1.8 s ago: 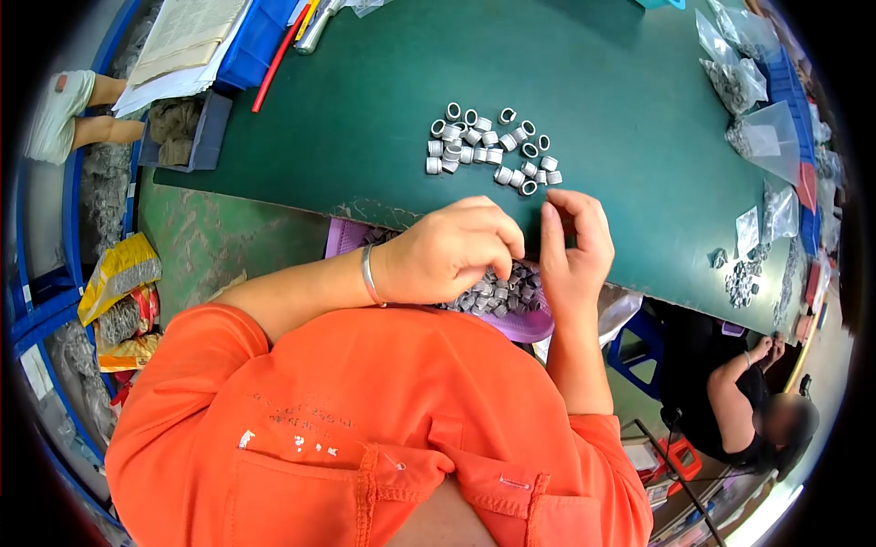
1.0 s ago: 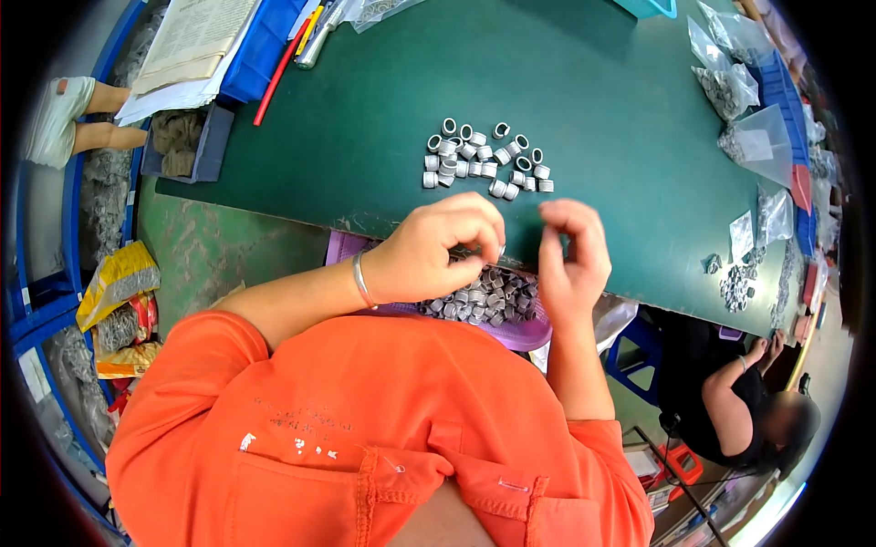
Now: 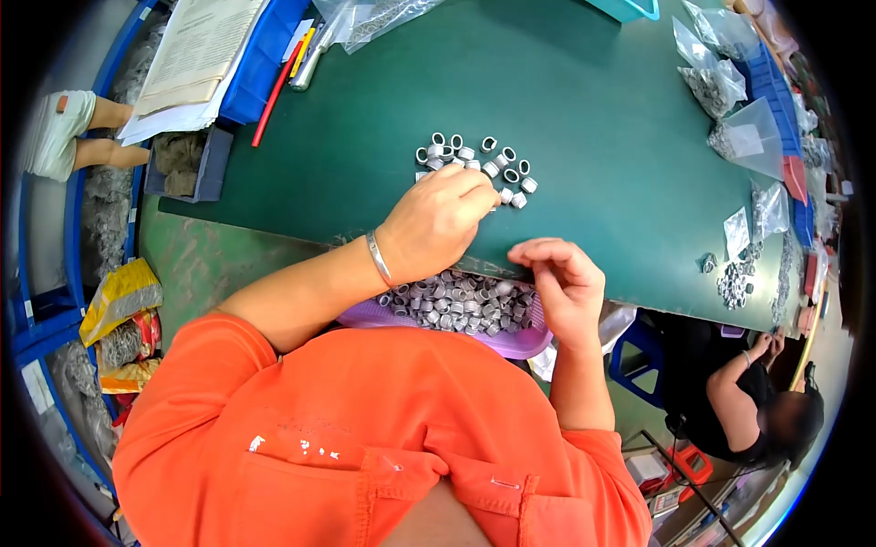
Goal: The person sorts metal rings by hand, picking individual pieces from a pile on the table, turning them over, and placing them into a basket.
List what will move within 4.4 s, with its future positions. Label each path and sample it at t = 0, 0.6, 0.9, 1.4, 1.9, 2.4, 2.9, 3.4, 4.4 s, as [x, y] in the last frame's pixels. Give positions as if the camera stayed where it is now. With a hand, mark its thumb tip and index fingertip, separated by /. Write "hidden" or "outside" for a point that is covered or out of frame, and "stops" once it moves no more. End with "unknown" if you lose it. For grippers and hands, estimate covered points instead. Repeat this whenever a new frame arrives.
silver metal ring: hidden [537, 232] [544, 236] [509, 276] hidden hidden hidden hidden hidden
silver metal ring: [519, 200] [513, 204] [511, 206] [485, 218] [493, 228] [475, 237] [474, 233] [480, 239] [471, 232]
silver metal ring: hidden hidden hidden hidden hidden hidden [532, 205] [507, 237] hidden
left hand: [478, 211]/[493, 201] [499, 208]/[507, 197] [503, 211]/[514, 196] [475, 223]/[489, 205] [481, 232]/[493, 213] [472, 237]/[483, 221] [456, 220]/[470, 221] [462, 237]/[475, 225] [456, 234]/[466, 220]
right hand: [537, 258]/[533, 245] [548, 230]/[537, 212] [557, 238]/[545, 224] [526, 283]/[521, 272] [533, 240]/[522, 228] [514, 284]/[510, 279] [522, 216]/[531, 197] [519, 242]/[510, 225] [488, 224]/[493, 211]

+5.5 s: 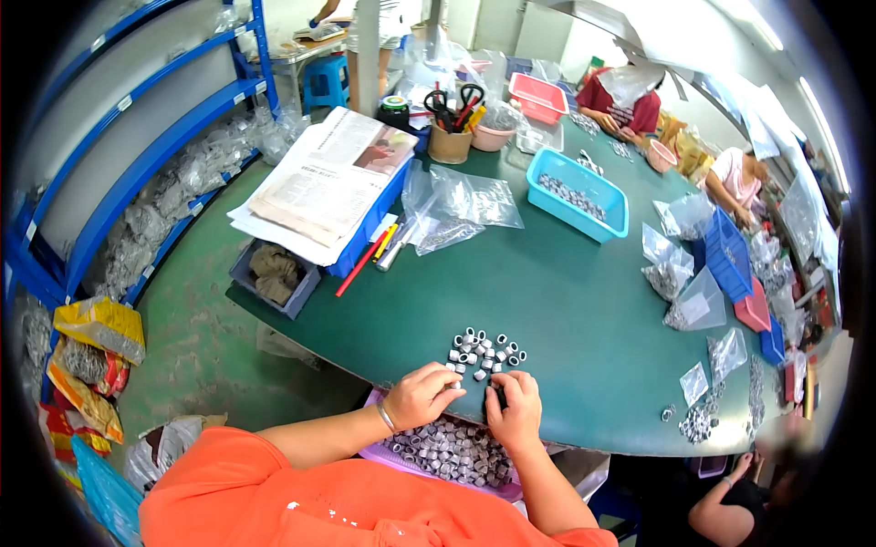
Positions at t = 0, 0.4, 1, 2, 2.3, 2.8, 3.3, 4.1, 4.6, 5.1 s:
silver metal ring: [454, 384] hidden hidden [473, 398] [473, 397] [472, 395] [475, 399] [485, 402] stops
silver metal ring: hidden hidden hidden [482, 401] [481, 398] [480, 396] [497, 391] [482, 412] [504, 374] hidden
silver metal ring: hidden hidden hidden [462, 366] [462, 366] [462, 366] [462, 366] [462, 366] [483, 385] [479, 387]
left hand: [461, 390]/[457, 378] [461, 394]/[459, 382] [456, 385]/[459, 372] [466, 410]/[470, 390] [467, 406]/[468, 385] [466, 405]/[468, 382] [470, 404]/[473, 394] [473, 418]/[477, 406] [477, 390]/[484, 379] [469, 385]/[477, 378]
right hand: [493, 389]/[497, 379] [493, 391]/[498, 381] [494, 397]/[499, 384] [483, 413]/[486, 396] [481, 414]/[500, 388] [479, 410]/[495, 389] [506, 397]/[497, 387] [490, 418]/[488, 404] [507, 383]/[511, 370] [511, 408]/[505, 402]

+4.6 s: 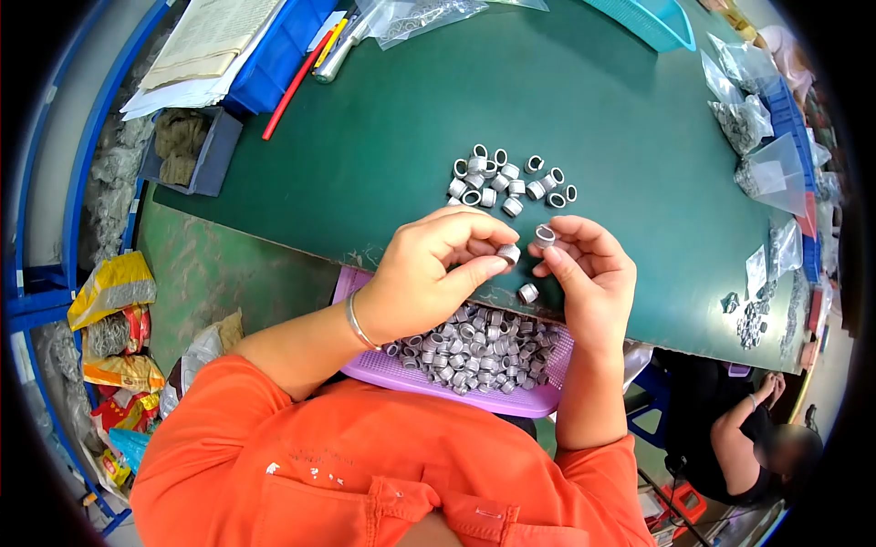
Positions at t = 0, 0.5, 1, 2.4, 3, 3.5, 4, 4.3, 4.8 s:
silver metal ring: [508, 254] [501, 261] [485, 262] hidden hidden hidden hidden hidden hidden
silver metal ring: [512, 206] [512, 206] hidden [532, 243] hidden hidden hidden hidden hidden
silver metal ring: [571, 194] [571, 194] [571, 194] [571, 194] [571, 194] [538, 256] [522, 269] [508, 326] hidden
silver metal ring: hidden hidden hidden hidden [484, 260] [492, 255] [497, 258] [498, 259] [496, 286]
left hand: [496, 262]/[509, 242] [480, 258]/[496, 242] [470, 262]/[488, 243] [469, 255]/[472, 245] [475, 264]/[486, 246] [472, 258]/[493, 239] [478, 260]/[491, 244] [479, 264]/[490, 246] [490, 305]/[495, 280]
right hand: [548, 247]/[554, 222] [554, 293]/[546, 285] [526, 230]/[528, 213] [540, 245]/[532, 227] [567, 229]/[565, 206] [543, 264]/[542, 237] [530, 277]/[529, 251] [539, 316]/[530, 320] [554, 207]/[566, 196]

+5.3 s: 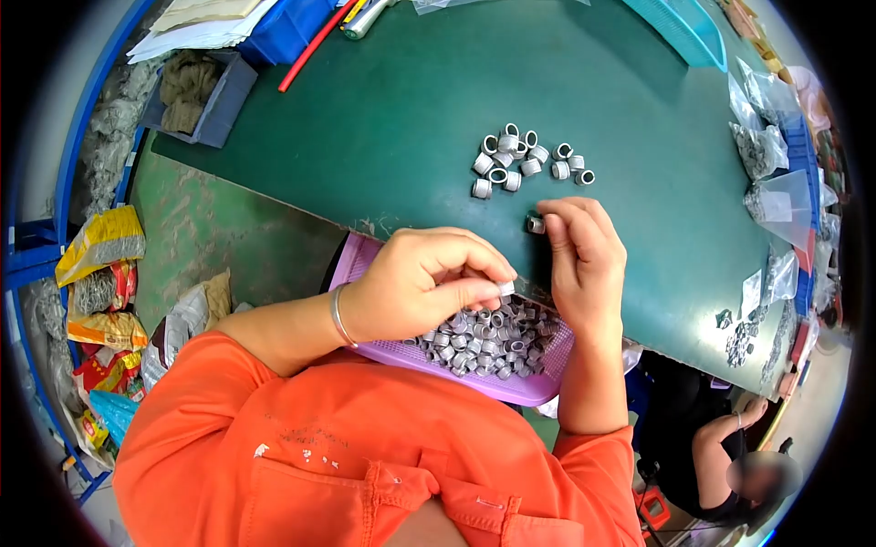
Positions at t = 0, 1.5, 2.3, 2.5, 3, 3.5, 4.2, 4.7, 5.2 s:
silver metal ring: [505, 289] [482, 259] [487, 257] [485, 259] hidden hidden hidden hidden hidden
silver metal ring: [512, 181] hidden [531, 270] [532, 278] hidden hidden hidden hidden hidden
silver metal ring: [482, 189] [482, 189] [482, 189] [482, 189] [489, 202] [496, 215] [500, 272] [498, 257] [445, 171]
silver metal ring: [560, 170] [560, 170] [560, 170] [560, 170] [560, 170] [568, 179] [543, 260] hidden hidden
left hand: [489, 292]/[500, 288] [470, 261]/[480, 237] [473, 249]/[483, 241] [472, 251]/[481, 246] [485, 218]/[504, 204] [481, 217]/[494, 188] [480, 270]/[500, 262] [494, 270]/[503, 249] [449, 181]/[445, 167]
right hand: [549, 220]/[550, 210] [538, 217]/[525, 189] [537, 269]/[535, 251] [537, 273]/[535, 261] [561, 228]/[552, 214] [568, 189]/[576, 179] [557, 263]/[551, 241] [551, 237]/[557, 225] [590, 176]/[599, 161]

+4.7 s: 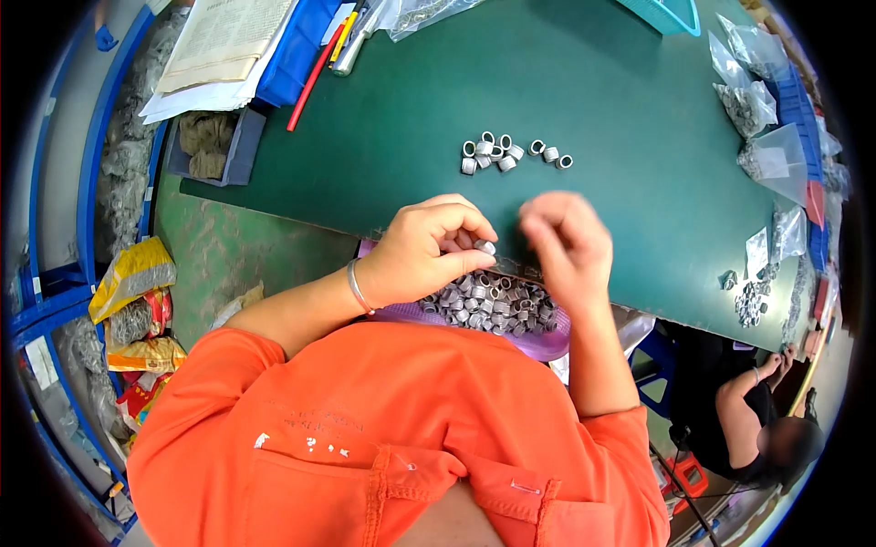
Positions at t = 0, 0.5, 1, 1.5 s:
silver metal ring: [485, 248] [433, 184] [421, 182] [423, 180]
left hand: [484, 258]/[488, 240] [438, 191]/[432, 181] [431, 184]/[420, 175] [433, 182]/[424, 173]
right hand: [529, 225]/[531, 215] [559, 167]/[565, 153] [548, 131]/[552, 114] [537, 139]/[533, 123]

